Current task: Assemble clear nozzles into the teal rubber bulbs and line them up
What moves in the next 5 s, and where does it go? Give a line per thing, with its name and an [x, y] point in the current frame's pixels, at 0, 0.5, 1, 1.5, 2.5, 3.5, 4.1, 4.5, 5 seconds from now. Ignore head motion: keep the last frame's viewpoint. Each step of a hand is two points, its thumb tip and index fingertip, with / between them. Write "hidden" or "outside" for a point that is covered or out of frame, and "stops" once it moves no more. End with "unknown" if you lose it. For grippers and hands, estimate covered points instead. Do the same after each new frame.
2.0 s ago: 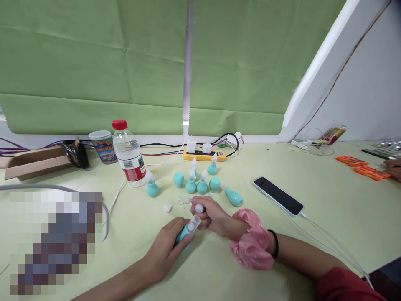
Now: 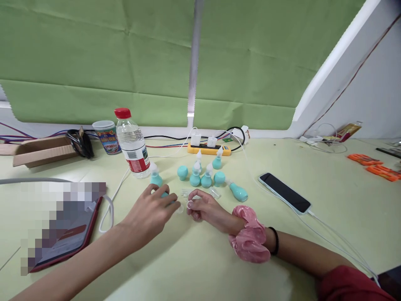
teal rubber bulb: [165, 196] [166, 203] [168, 208] [202, 190] [241, 183] [184, 196] [176, 219] [168, 217] [156, 215]
clear plastic nozzle: hidden [184, 202] [186, 200] [215, 177] [242, 165] [199, 208] [196, 219] [195, 215] [195, 209]
white nozzle tip: [190, 203] [192, 201] [194, 199] [226, 168] hidden [203, 213] [199, 219] [201, 211] [199, 205]
left hand: [170, 204]/[178, 208] [181, 206]/[183, 202] [185, 207]/[186, 201] [187, 209]/[187, 185] [185, 217]/[187, 198] [183, 206]/[179, 183] [188, 223]/[184, 227] [175, 215]/[174, 219] [152, 226]/[161, 217]
right hand: [190, 205]/[191, 201] [196, 197]/[196, 201] [195, 196]/[201, 200] [218, 169]/[225, 171] [232, 161]/[231, 166] [189, 216]/[201, 219] [189, 230]/[201, 237] [194, 220]/[211, 223] [193, 210]/[206, 219]

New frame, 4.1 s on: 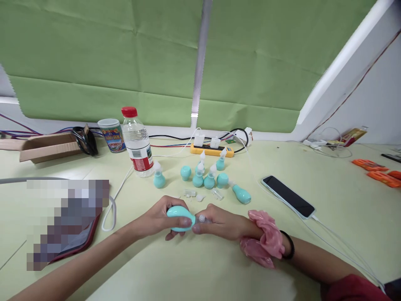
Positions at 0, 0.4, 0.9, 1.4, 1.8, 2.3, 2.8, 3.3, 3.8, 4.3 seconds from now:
teal rubber bulb: [180, 218] [172, 216] [163, 214] [170, 206] [174, 205] [176, 202] [178, 212] [181, 221] [184, 227] [190, 229]
clear plastic nozzle: [200, 219] [200, 215] [199, 209] [199, 201] [201, 202] [203, 194] [195, 224] [197, 222] [200, 227] [202, 227]
white nozzle tip: [204, 219] [206, 211] [204, 206] [205, 200] [208, 206] [210, 198] [205, 226] [203, 226] [204, 227] [205, 224]
left hand: [193, 223]/[189, 227] [180, 215]/[178, 219] [159, 225]/[166, 216] [169, 215]/[180, 202] [172, 212]/[183, 199] [178, 209]/[183, 196] [185, 222]/[190, 210] [192, 228]/[189, 232] [194, 235]/[194, 228] [197, 236]/[197, 225]
right hand: [194, 231]/[205, 238] [199, 220]/[215, 224] [198, 210]/[210, 220] [197, 204]/[208, 212] [198, 211]/[208, 218] [200, 197]/[204, 200] [193, 235]/[201, 230] [206, 222]/[208, 223] [199, 236]/[207, 233] [198, 247]/[213, 236]

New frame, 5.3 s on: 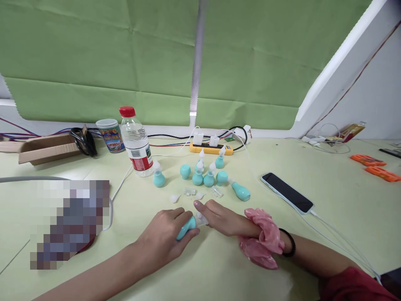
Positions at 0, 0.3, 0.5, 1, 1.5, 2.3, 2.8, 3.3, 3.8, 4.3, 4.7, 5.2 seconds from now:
teal rubber bulb: [187, 226] [187, 226] [179, 217] [183, 217] [243, 170] stops
clear plastic nozzle: [200, 220] [201, 219] [196, 206] [197, 207] [249, 162] stops
white nozzle tip: [204, 220] [208, 218] [207, 202] [210, 202] [251, 158] stops
clear plastic nozzle: [190, 192] [190, 192] [190, 192] [190, 192] [190, 192] [190, 192] [190, 192] [188, 193] [186, 193] [188, 204] stops
left hand: [195, 227]/[189, 229] [197, 226]/[195, 219] [192, 214]/[193, 204] [192, 219]/[194, 203] [183, 208]/[189, 189] [178, 205]/[189, 201] [179, 201]/[185, 199] [186, 200]/[188, 203] [183, 195]/[187, 193] [186, 202]/[187, 201] [186, 205]/[189, 200] [186, 205]/[190, 199]
right hand: [195, 204]/[212, 220] [199, 193]/[213, 221] [206, 186]/[207, 207] [196, 209]/[194, 208] [245, 160]/[253, 163] [226, 166]/[226, 164] [199, 201]/[192, 198] [198, 194]/[186, 190] [194, 194]/[188, 186] [190, 210]/[186, 202] [189, 210]/[189, 197] [190, 210]/[188, 197]

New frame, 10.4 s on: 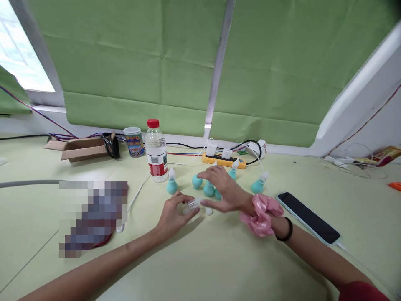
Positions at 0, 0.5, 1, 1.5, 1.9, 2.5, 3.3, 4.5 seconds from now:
teal rubber bulb: [197, 181] [192, 184] [209, 209] [207, 216] [207, 222] [210, 242] [221, 206] [217, 210]
clear plastic nozzle: [194, 204] [189, 197] [190, 209] [192, 214] [192, 219] [196, 234] [209, 189] [201, 200]
left hand: [197, 208]/[195, 202] [190, 201]/[191, 201] [184, 202]/[182, 218] [191, 200]/[178, 217] [190, 206]/[177, 221] [196, 226]/[187, 241] [182, 218]/[193, 220] [194, 192]/[195, 192]
right hand: [200, 204]/[195, 180] [199, 180]/[195, 182] [210, 216]/[203, 206] [199, 220]/[202, 211] [194, 233]/[199, 224] [199, 226]/[198, 254] [216, 191]/[208, 199] [204, 209]/[206, 208]

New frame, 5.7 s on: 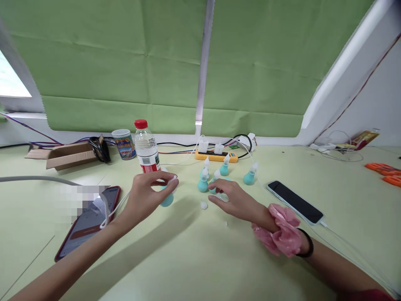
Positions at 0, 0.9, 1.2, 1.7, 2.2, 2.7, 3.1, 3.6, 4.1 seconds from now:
clear plastic nozzle: [171, 184] [167, 195] stops
white nozzle tip: [174, 178] [166, 189] stops
clear plastic nozzle: [221, 196] [212, 207] [198, 215] [198, 219] [195, 216] stops
left hand: [178, 183]/[177, 183] [200, 228]/[211, 221] [198, 219]/[201, 209] [199, 222]/[201, 214] [197, 220]/[198, 213] [197, 219]/[199, 214] stops
right hand: [209, 199]/[206, 192] [213, 214]/[208, 208] [211, 218]/[204, 209] [218, 221]/[215, 225] [203, 218]/[198, 214] [203, 218]/[200, 218] [204, 215]/[201, 219] [204, 219]/[201, 223] [205, 222]/[199, 225]

